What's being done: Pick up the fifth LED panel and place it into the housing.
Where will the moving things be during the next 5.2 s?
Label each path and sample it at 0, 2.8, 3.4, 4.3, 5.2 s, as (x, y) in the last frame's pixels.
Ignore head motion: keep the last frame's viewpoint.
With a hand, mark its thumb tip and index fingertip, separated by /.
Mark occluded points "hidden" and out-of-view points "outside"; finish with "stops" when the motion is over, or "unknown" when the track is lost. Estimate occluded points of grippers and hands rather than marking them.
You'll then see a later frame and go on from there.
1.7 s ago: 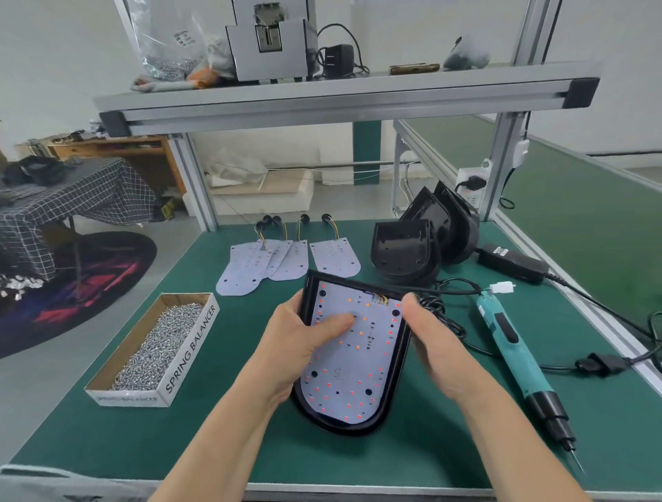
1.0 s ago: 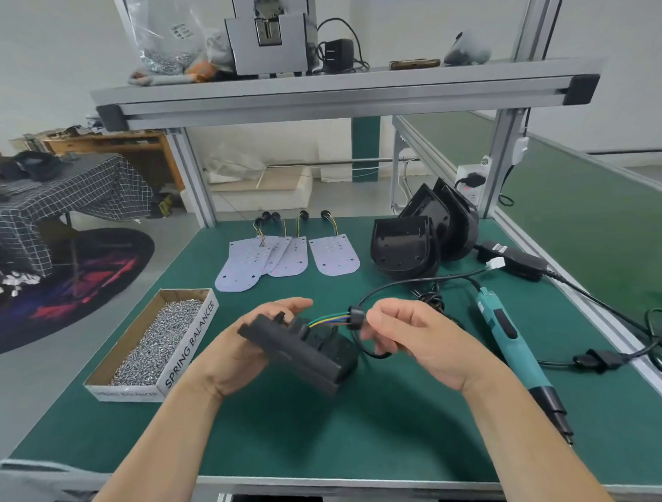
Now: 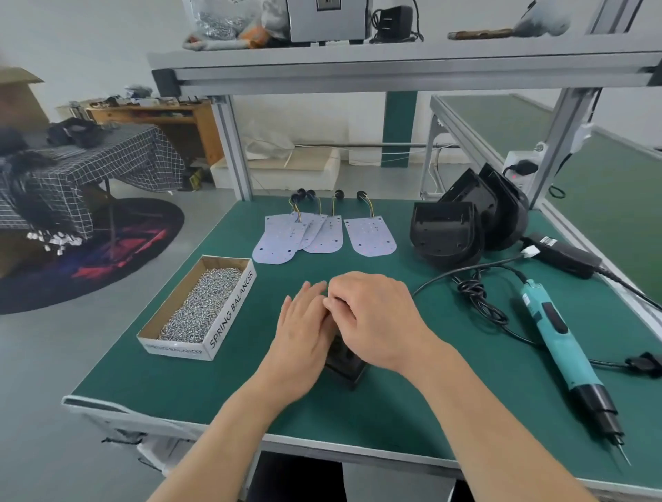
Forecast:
black lamp housing with white LED panel: (346, 362) (475, 269) hidden (437, 313) (442, 318)
left hand: (328, 306)/(343, 305) (372, 277)/(377, 274) (368, 291)/(361, 244) (380, 296)/(372, 276) (397, 304)/(384, 286)
right hand: (330, 295)/(345, 310) (386, 285)/(381, 267) (392, 296)/(377, 263) (425, 277)/(430, 244) (428, 333)/(416, 324)

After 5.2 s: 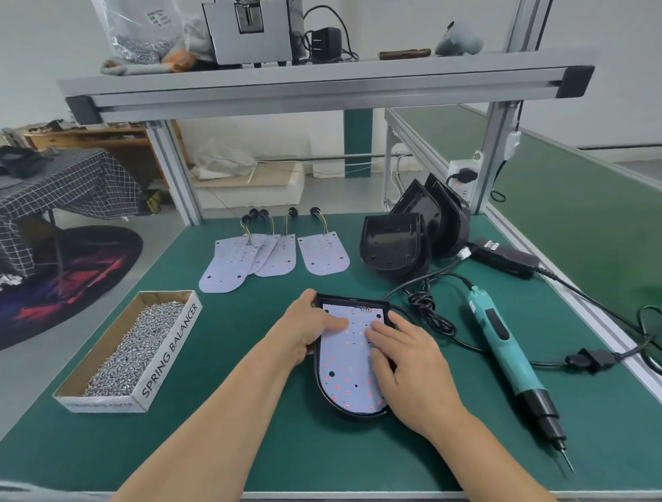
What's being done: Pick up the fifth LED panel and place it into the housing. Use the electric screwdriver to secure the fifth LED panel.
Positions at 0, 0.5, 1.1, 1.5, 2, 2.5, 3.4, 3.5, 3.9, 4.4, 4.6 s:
black lamp housing with white LED panel: (353, 357) (355, 358) (368, 363) stops
teal electric screwdriver: (512, 359) (512, 359) (512, 359) (512, 359) (512, 359) (512, 359) (512, 359) (512, 359) (512, 359) (475, 311) (497, 332)
left hand: (349, 324)/(335, 307) (337, 324)/(330, 307) (198, 275)/(209, 279) (159, 336)/(163, 340) (157, 325)/(155, 329) (142, 328)/(149, 330) (367, 317)/(376, 317) (367, 319)/(375, 320) (382, 330)/(381, 324) (375, 330)/(378, 324) (373, 327)/(378, 324)
right hand: (379, 353)/(368, 344) (383, 351)/(369, 344) (382, 355)/(372, 342) (383, 353)/(372, 341) (383, 351)/(370, 339) (384, 349)/(370, 338) (384, 344)/(369, 343) (419, 328)/(407, 319) (484, 342)/(510, 329) (505, 269)/(449, 274) (498, 279)/(444, 270)

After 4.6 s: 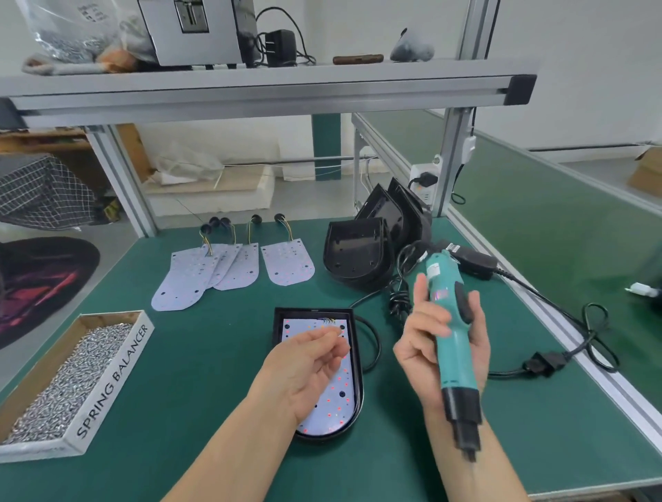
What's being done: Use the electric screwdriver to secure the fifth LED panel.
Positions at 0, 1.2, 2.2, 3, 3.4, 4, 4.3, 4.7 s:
black lamp housing with white LED panel: (333, 385) (333, 385) (333, 385) (333, 385) (317, 367) (324, 369) stops
teal electric screwdriver: (453, 342) (436, 261) (449, 277) (460, 256) (440, 237) (397, 245) stops
left hand: (336, 339)/(341, 335) (337, 344)/(339, 335) (342, 334)/(346, 328) (270, 299)/(254, 314) (314, 342)/(285, 357) (310, 345)/(306, 347) stops
right hand: (454, 286)/(403, 278) (413, 235)/(424, 245) (436, 246)/(439, 264) (437, 228)/(444, 246) (412, 215)/(419, 232) (370, 230)/(379, 258) (366, 229)/(377, 256) (367, 235)/(376, 257)

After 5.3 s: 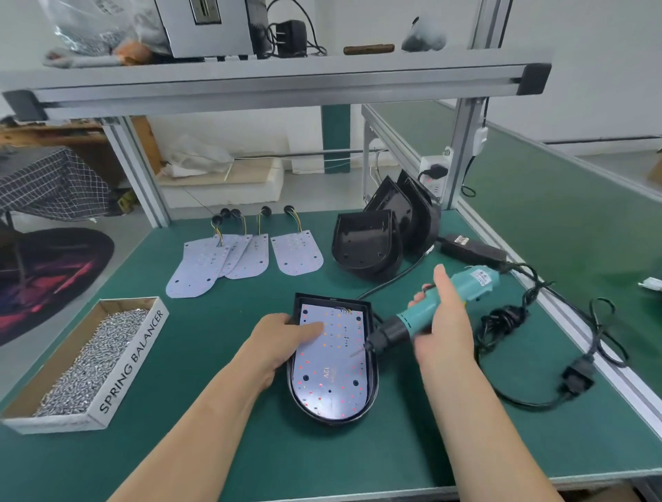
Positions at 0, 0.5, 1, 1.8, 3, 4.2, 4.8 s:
black lamp housing with white LED panel: (333, 359) (345, 339) (345, 339) (345, 339) (345, 339) (345, 339) (336, 360)
teal electric screwdriver: (434, 306) (427, 318) (448, 322) (456, 321) (455, 320) (457, 319) (440, 295)
few small silver screws: hidden (269, 334) (308, 342) (373, 355) (372, 359) hidden hidden
left hand: (322, 328)/(312, 337) (270, 345)/(282, 326) (358, 347)/(365, 353) (369, 363)/(376, 356) (365, 364)/(377, 363) (348, 354)/(361, 355) (330, 351)/(310, 364)
right hand: (434, 265)/(434, 284) (418, 283)/(420, 291) (457, 284)/(446, 298) (462, 285)/(458, 297) (456, 285)/(454, 297) (455, 285)/(454, 298) (430, 264)/(431, 278)

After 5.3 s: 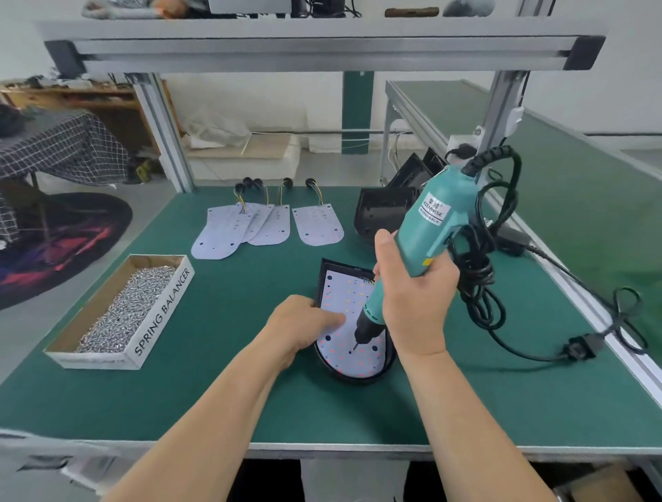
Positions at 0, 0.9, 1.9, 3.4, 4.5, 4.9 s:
black lamp housing with white LED panel: (350, 321) (347, 321) (363, 330) (363, 330) (363, 330) (354, 326)
teal electric screwdriver: (414, 248) (405, 253) (441, 263) (464, 263) (463, 269) (461, 244)
few small silver screws: hidden hidden (311, 278) (375, 283) hidden hidden
left hand: (343, 317)/(330, 325) (344, 318)/(325, 319) (303, 285)/(318, 273) (366, 286)/(371, 284) (370, 293)/(366, 269) (346, 307)/(344, 312)
right hand: (386, 232)/(392, 261) (369, 244)/(383, 275) (449, 229)/(437, 246) (474, 230)/(462, 243) (474, 238)/(461, 251) (465, 213)/(454, 230)

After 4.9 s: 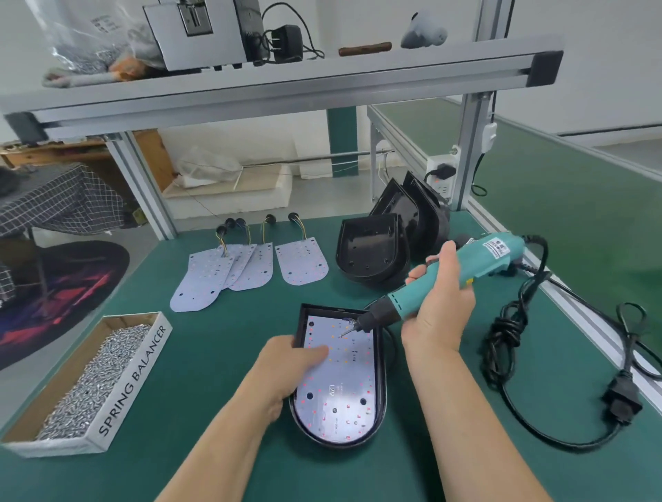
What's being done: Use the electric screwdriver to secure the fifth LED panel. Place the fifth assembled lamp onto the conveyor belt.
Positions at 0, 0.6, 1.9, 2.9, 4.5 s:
black lamp housing with white LED panel: (339, 376) (338, 376) (342, 372) (334, 358) (415, 238)
teal electric screwdriver: (443, 277) (339, 234) (385, 210) (473, 313) (473, 313)
left hand: (329, 355)/(329, 360) (329, 352)/(329, 355) (327, 354)/(326, 358) (301, 346)/(305, 360) (277, 328)/(293, 345)
right hand: (443, 244)/(434, 263) (317, 217)/(329, 241) (379, 177)/(384, 199) (384, 296)/(374, 285) (454, 236)/(456, 210)

